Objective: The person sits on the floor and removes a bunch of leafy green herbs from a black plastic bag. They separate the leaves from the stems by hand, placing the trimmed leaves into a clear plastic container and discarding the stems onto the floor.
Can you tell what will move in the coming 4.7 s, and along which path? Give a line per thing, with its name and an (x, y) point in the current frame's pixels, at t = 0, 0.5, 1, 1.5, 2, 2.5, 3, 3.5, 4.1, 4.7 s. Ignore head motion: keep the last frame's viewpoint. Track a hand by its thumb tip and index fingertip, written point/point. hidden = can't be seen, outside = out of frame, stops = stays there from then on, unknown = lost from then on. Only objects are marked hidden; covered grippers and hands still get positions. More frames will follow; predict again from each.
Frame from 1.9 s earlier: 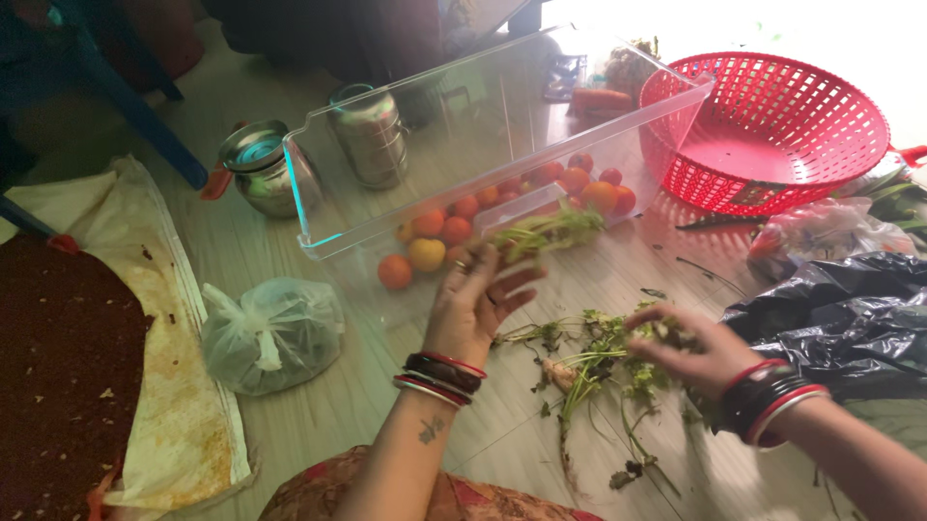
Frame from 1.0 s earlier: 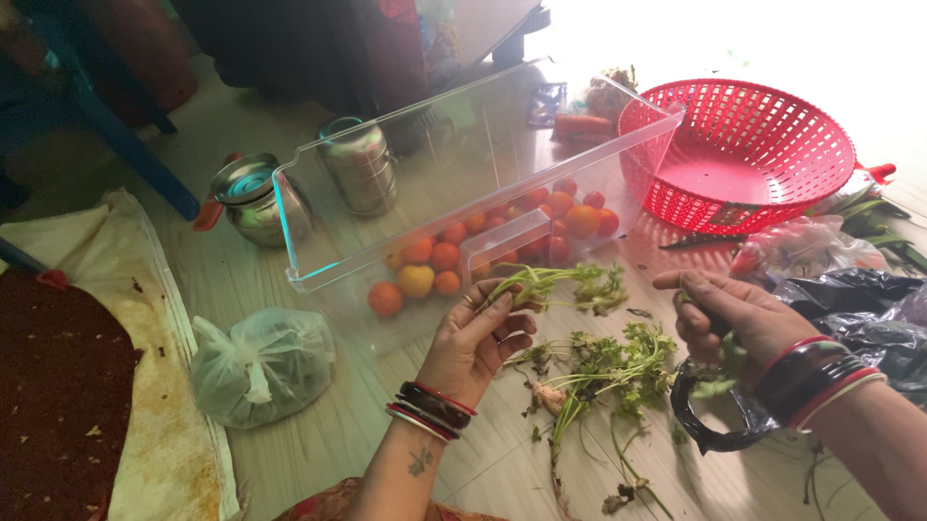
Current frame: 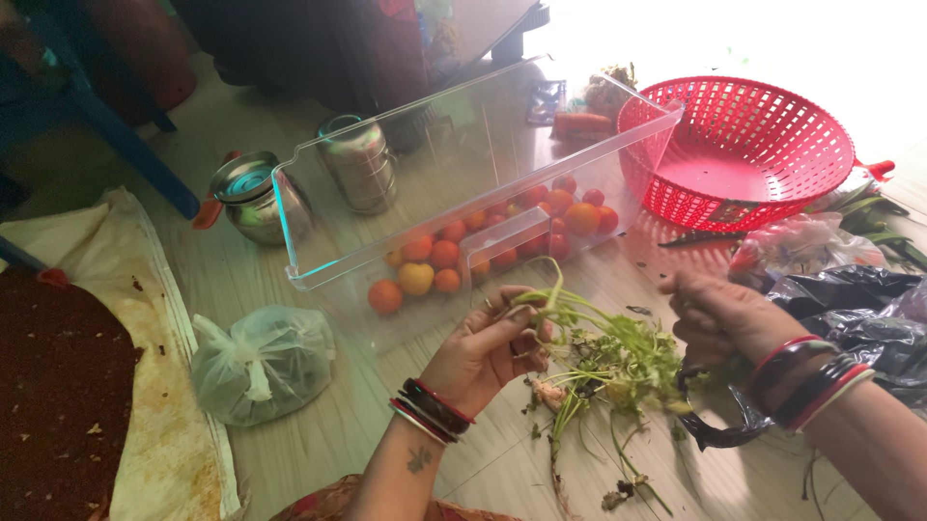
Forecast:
bunch of coriander stalks: (591, 327) (592, 340) (595, 347) (593, 348) (600, 359) (590, 363) (595, 364) (593, 363) (606, 356) (598, 359)
handful of plucked coriander leaves: (692, 388) hidden hidden hidden hidden hidden (696, 424) hidden hidden (684, 407)
left hand: (518, 314)/(533, 297) (534, 325)/(550, 310) (532, 323)/(553, 310) (532, 322)/(555, 308) (539, 332)/(560, 331) (541, 332)/(562, 334) (546, 335)/(564, 339) (546, 333)/(566, 337) stops
right hand: (691, 278)/(669, 293) (631, 325)/(602, 331) (635, 325)/(605, 334) (629, 352)/(611, 348) (631, 338)/(622, 343) (617, 379)/(614, 386) (625, 365)/(615, 368) (631, 373)/(604, 360) (642, 325)/(620, 328) (613, 359)/(618, 363)

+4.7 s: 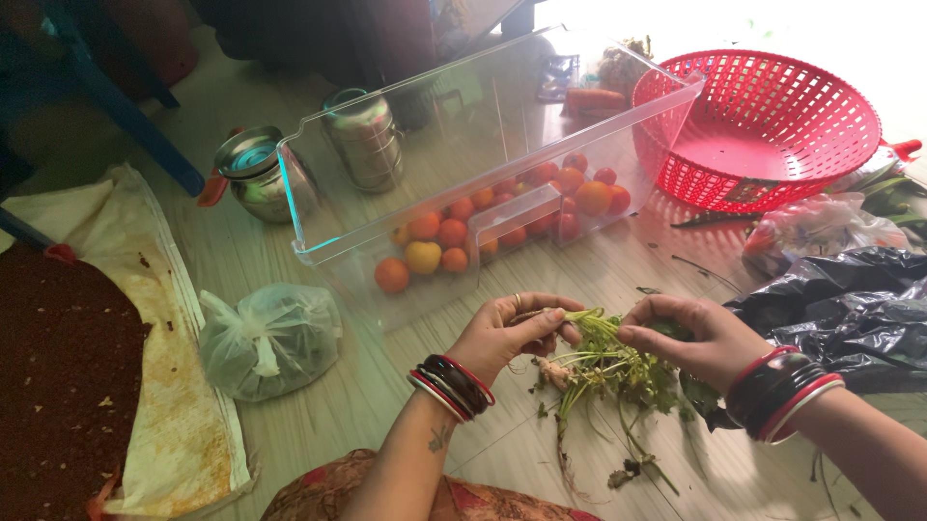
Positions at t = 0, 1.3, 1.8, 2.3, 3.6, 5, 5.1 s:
bunch of coriander stalks: (608, 339) (604, 346) (598, 328) (568, 308) (539, 285) hidden hidden
handful of plucked coriander leaves: (695, 388) (688, 404) (720, 377) (685, 418) (733, 323) hidden hidden
left hand: (558, 314)/(577, 308) (570, 322)/(588, 327) (545, 300)/(560, 305) (533, 290)/(549, 293) (515, 280)/(526, 278) outside outside
right hand: (623, 339)/(628, 343) (634, 353)/(630, 368) (663, 297)/(636, 294) (611, 344)/(586, 348) (699, 228)/(676, 229) (922, 257)/(913, 204) (903, 232)/(854, 231)

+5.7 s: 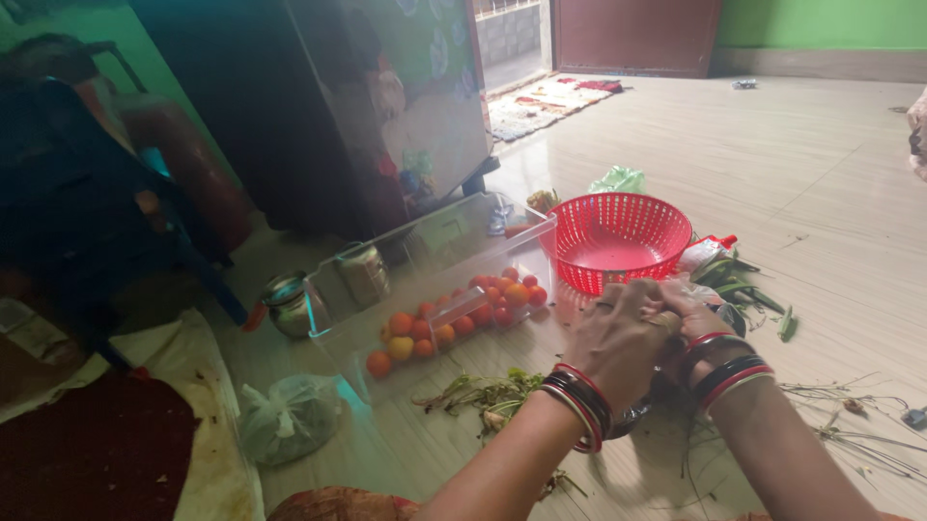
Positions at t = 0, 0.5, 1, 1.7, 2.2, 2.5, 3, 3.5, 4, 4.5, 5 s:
black plastic bag: (663, 381) (663, 381) (638, 365) (631, 302) (639, 335) (670, 322) (647, 321) (630, 336) (646, 351) (680, 350) (682, 348)
handful of plucked coriander leaves: hidden (647, 323) (675, 334) (661, 357) hidden hidden hidden hidden hidden hidden hidden
left hand: (651, 350)/(675, 326) (647, 339)/(634, 296) (624, 410)/(609, 398) (641, 291)/(629, 274) (653, 292)/(633, 257) (662, 344)/(636, 307) (663, 338)/(647, 317) (604, 276)/(609, 266) (632, 300)/(641, 289) (666, 286)/(686, 246) (620, 309)/(624, 275)
right hand: (657, 288)/(645, 286) (648, 295)/(637, 294) (672, 275)/(667, 273) (642, 295)/(638, 306) (648, 326)/(638, 316) (698, 295)/(679, 288) (655, 302)/(645, 289) (650, 345)/(658, 346) (623, 328)/(618, 324) (686, 300)/(675, 304) (694, 317)/(710, 314)

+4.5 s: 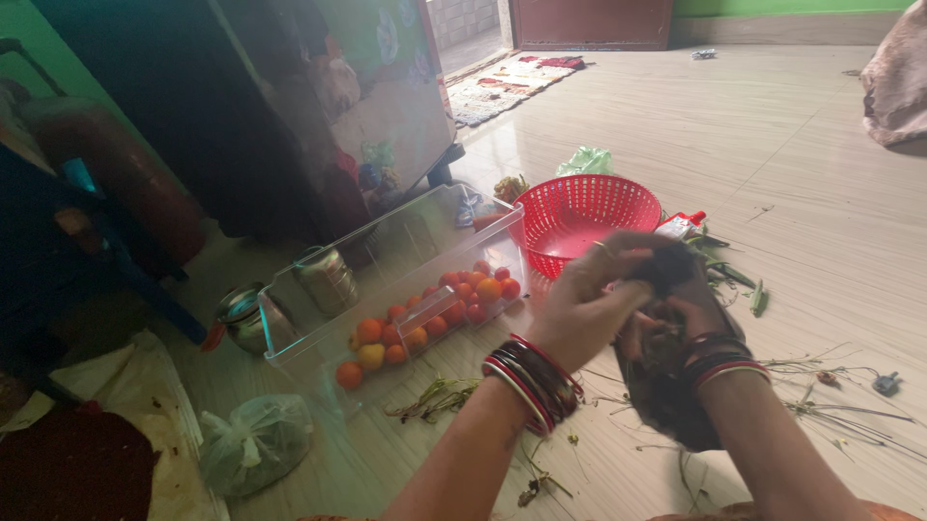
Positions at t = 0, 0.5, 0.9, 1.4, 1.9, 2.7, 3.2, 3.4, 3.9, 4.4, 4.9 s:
black plastic bag: (663, 344) (666, 342) (657, 326) stops
coriander sprig with long root: hidden hidden hidden hidden hidden hidden (475, 336) (495, 355) (506, 357) (491, 371) (490, 372)
left hand: (646, 288)/(664, 243) (598, 311)/(600, 273) (557, 336)/(558, 314) (456, 380)/(459, 367) (445, 374)/(443, 361) (447, 392)/(427, 381) (456, 359)/(453, 333) (470, 372)/(467, 344) (475, 376)/(479, 375) (455, 358)/(470, 355) (463, 372)/(478, 360)
right hand: (666, 287)/(655, 292) (675, 307)/(691, 301) (642, 320)/(654, 297) (582, 331)/(577, 317) (518, 373)/(508, 358) (522, 389)/(509, 374) (516, 360)/(519, 319) (516, 363)/(512, 343) (534, 355)/(528, 358) (514, 378)/(506, 387) (520, 378)/(511, 384)

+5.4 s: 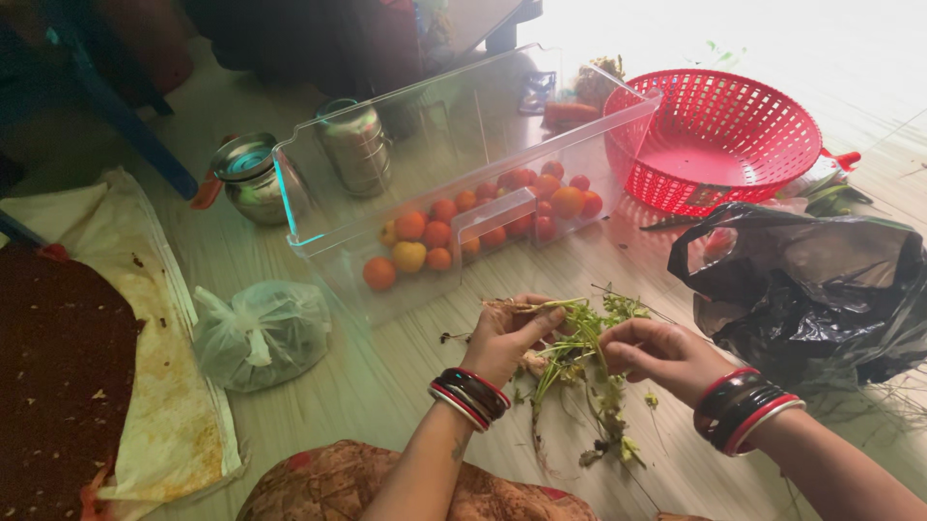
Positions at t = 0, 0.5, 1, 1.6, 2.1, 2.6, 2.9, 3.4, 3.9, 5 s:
coriander sprig with long root: (572, 314) (564, 310) (558, 307) (555, 304) (561, 307) (558, 302) (560, 303) (576, 305) (497, 260) (504, 284)
left hand: (557, 314)/(562, 311) (554, 308)/(559, 309) (543, 301)/(549, 309) (536, 298)/(543, 302) (546, 303)/(552, 310) (539, 299)/(549, 307) (543, 301)/(552, 305) (559, 305)/(567, 307) (487, 267)/(497, 268) (499, 271)/(503, 277)
right hand: (615, 350)/(603, 348) (616, 347)/(603, 349) (621, 342)/(599, 354) (618, 358)/(597, 357) (616, 367)/(601, 354) (622, 355)/(623, 351) (642, 324)/(639, 330) (669, 299)/(662, 304) (725, 273)/(716, 274) (673, 296)/(661, 288)

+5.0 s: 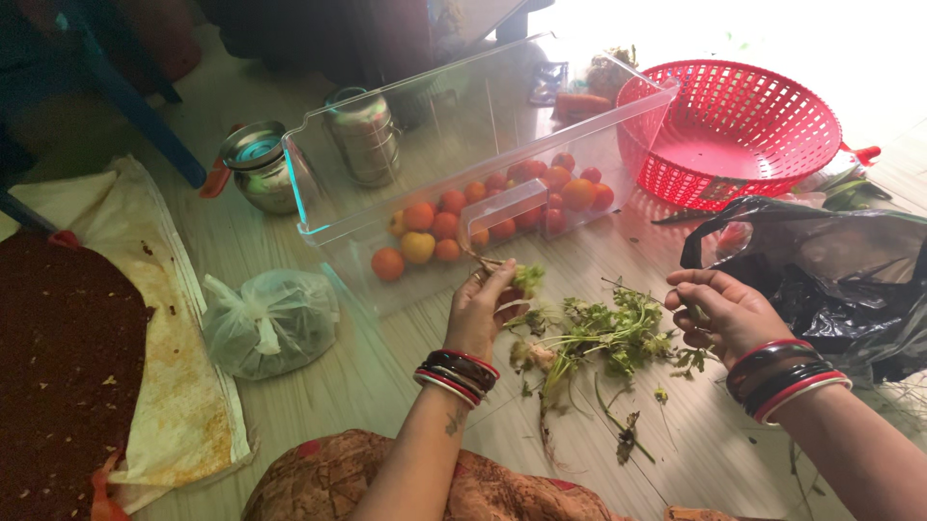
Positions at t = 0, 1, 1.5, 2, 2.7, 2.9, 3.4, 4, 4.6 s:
coriander sprig with long root: (514, 275) (519, 276) (620, 424) (619, 438) stops
thin leafy coriander sprig: hidden hidden hidden (600, 324) (612, 320) (607, 325) (613, 334) (609, 303) (597, 314)
left hand: (509, 262)/(514, 268) (530, 280)/(526, 278) (615, 416)/(610, 432) (555, 325)/(547, 317) (569, 311)/(580, 319) (573, 306)/(585, 313) (589, 337)/(587, 314) (521, 270)/(527, 269) (537, 278)/(548, 285)
right hand: (686, 289)/(674, 281) (678, 294)/(667, 289) (682, 295)/(670, 288) (679, 295)/(667, 289) (656, 308)/(642, 298) (630, 334)/(623, 310) (645, 304)/(627, 308) (683, 291)/(684, 297) (661, 284)/(657, 270)

